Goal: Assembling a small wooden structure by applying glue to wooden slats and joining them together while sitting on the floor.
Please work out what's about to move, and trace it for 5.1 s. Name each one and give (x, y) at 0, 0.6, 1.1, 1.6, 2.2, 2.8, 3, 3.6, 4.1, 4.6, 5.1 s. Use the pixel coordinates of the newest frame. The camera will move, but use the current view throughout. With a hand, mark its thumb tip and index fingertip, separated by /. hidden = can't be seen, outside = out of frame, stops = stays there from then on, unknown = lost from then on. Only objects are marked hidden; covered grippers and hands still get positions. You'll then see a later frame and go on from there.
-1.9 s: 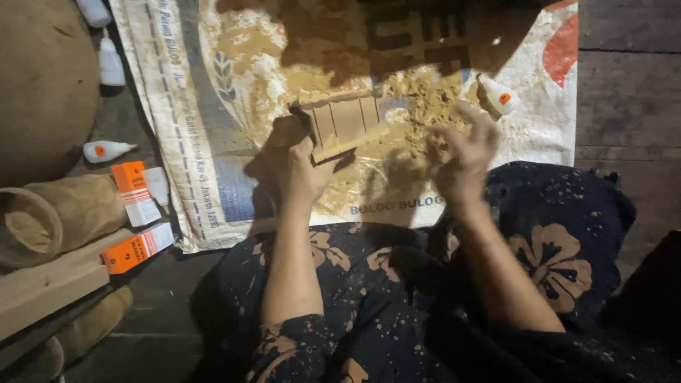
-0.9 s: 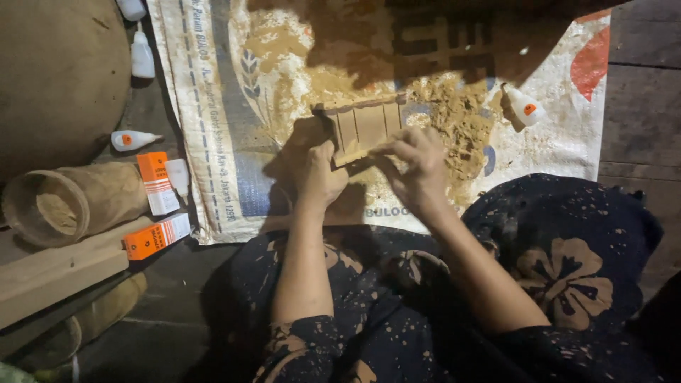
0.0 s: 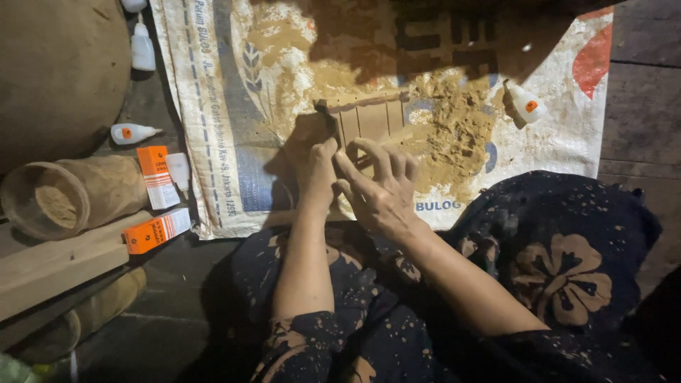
white glue bottle: (526, 103) (526, 103) (526, 103) (526, 103) (521, 102) (633, 86) outside (431, 156) (383, 166) (379, 163) (386, 171)
left hand: (345, 167)/(344, 161) (333, 163)/(332, 149) (345, 160)/(344, 158) (347, 166)/(340, 159) (357, 156)/(346, 155) (356, 157)/(344, 150) (355, 150)/(345, 155) (362, 156)/(350, 147) (355, 159)/(350, 144) (344, 162)/(345, 144) (357, 157)/(347, 141)
right hand: (340, 176)/(337, 156) (354, 146)/(359, 113) (354, 170)/(349, 152) (352, 174)/(349, 151) (515, 114)/(529, 91) (605, 85)/(613, 80) outside (414, 164)/(423, 150) (385, 184)/(385, 163) (386, 174)/(383, 159) (401, 189)/(395, 163)

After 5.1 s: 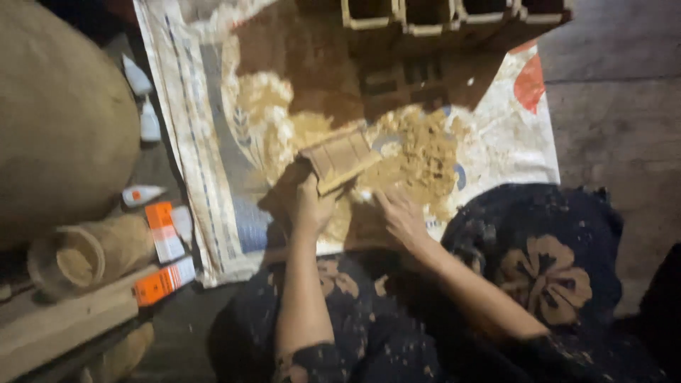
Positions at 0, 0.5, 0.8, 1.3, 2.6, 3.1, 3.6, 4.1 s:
small slatted wooden box: (339, 159) (341, 155) (339, 154) (341, 156) (347, 158) (350, 162) (353, 160) (357, 157)
white glue bottle: (368, 197) (363, 187) (356, 188) (359, 187) (368, 190) (371, 193) (371, 191) (354, 200)
left hand: (340, 187)/(331, 174) (337, 191)/(330, 180) (333, 190)/(332, 182) (338, 192)/(332, 186) (333, 194)/(336, 185) (340, 193)/(340, 188) stops
right hand: (388, 213)/(377, 190) (369, 197)/(371, 184) (371, 194)/(367, 182) (372, 193)/(369, 180) (378, 197)/(379, 186) (380, 197)/(383, 189) (378, 195)/(383, 184) (369, 200)/(369, 187)

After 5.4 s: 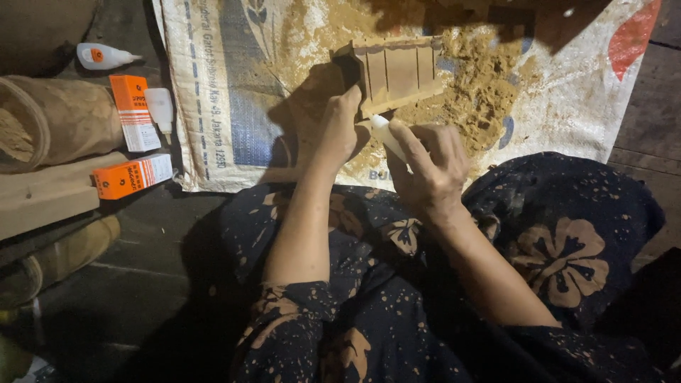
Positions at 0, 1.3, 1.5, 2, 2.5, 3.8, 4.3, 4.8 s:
white glue bottle: (388, 136) (390, 137) (393, 136) (401, 132) (409, 130) (432, 124) (439, 121) (448, 119)
right hand: (401, 140)/(398, 129) (406, 140)/(396, 133) (403, 139)/(397, 132) (412, 137)/(406, 129) (418, 136)/(414, 126) (434, 127)/(436, 119) (443, 123)/(443, 116) (450, 122)/(452, 113)

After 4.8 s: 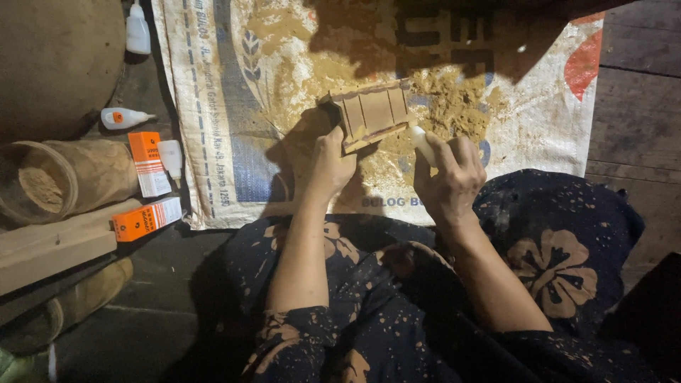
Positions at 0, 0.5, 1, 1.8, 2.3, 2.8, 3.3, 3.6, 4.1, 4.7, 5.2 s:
small slatted wooden box: (369, 115) (369, 115) (372, 115) (372, 114) (371, 113) (356, 107) (337, 121) (325, 146) (398, 191) (396, 177) (348, 149)
white glue bottle: (424, 145) (437, 139) (378, 166) (379, 164) (439, 133) (524, 112) (521, 112) (516, 116) stops
left hand: (347, 150)/(352, 144) (347, 151)/(350, 148) (348, 157)/(353, 146) (347, 154)/(355, 138) (354, 153)/(355, 143) (366, 143)/(337, 128) (361, 145)/(345, 146) (314, 140)/(308, 142) (362, 172)/(370, 168) (414, 207)/(384, 169) (363, 183)/(361, 152)
right hand: (426, 147)/(426, 139) (438, 143)/(439, 135) (391, 170)/(390, 162) (390, 171)/(387, 163) (435, 139)/(444, 129) (510, 117)/(529, 111) (509, 114)/(528, 106) (531, 131)/(572, 105) (491, 179)/(467, 163) (425, 180)/(425, 159) (428, 166)/(428, 143)

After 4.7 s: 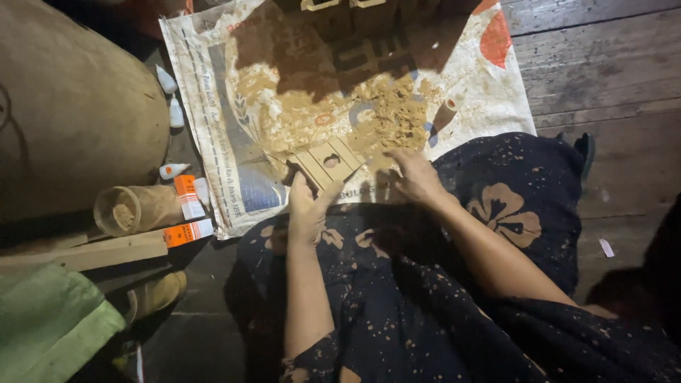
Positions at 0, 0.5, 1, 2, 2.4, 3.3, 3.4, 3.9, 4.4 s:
small slatted wooden box: (327, 165) (312, 160) (314, 158) (320, 156) stops
clear plastic jar of sawdust: (149, 297) (149, 297) (149, 297) (166, 305) (240, 265) (385, 117) (385, 116) (397, 114) (398, 113)
left hand: (344, 184)/(322, 163) (329, 184)/(323, 160) (336, 179)/(322, 163) (170, 324)/(151, 340) (209, 292)/(193, 283) (337, 187)/(280, 157) (337, 185)/(283, 155) (336, 183)/(283, 152) (336, 181)/(280, 148)
right hand: (382, 172)/(381, 156) (396, 164)/(390, 145) (391, 155)/(380, 140) (342, 160)/(332, 139) (305, 243)/(291, 183) (404, 137)/(380, 90) (399, 139)/(380, 92) (413, 138)/(391, 89) (418, 135)/(398, 89)

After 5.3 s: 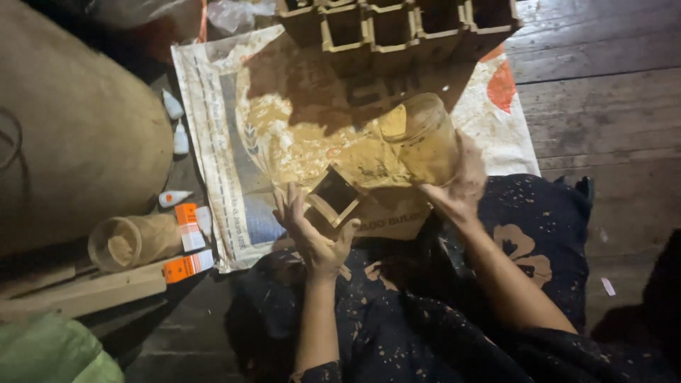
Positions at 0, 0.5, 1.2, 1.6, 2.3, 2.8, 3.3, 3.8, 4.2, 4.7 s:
small slatted wooden box: (334, 197) (334, 197) (334, 197) (334, 197) (334, 197) (330, 187) (324, 169) (325, 172) (326, 173) (305, 158)
clear plastic jar of sawdust: (424, 140) (398, 152) (171, 343) (157, 369) (152, 338) stops
left hand: (366, 220)/(304, 191) (419, 180)/(403, 149) (189, 364)/outside outside (262, 272)/(245, 271) (354, 207)/(339, 205) (323, 202)/(308, 201) (305, 181)/(310, 180) (292, 175)/(304, 166) (319, 189)/(318, 187)
right hand: (417, 181)/(457, 128) (388, 198)/(434, 141) (469, 143)/(484, 114) (468, 137)/(469, 121) (449, 144)/(456, 128) (425, 165)/(426, 151) (397, 168)/(395, 155) (390, 172)/(385, 160) (383, 167)/(379, 156) (390, 170)/(387, 157)

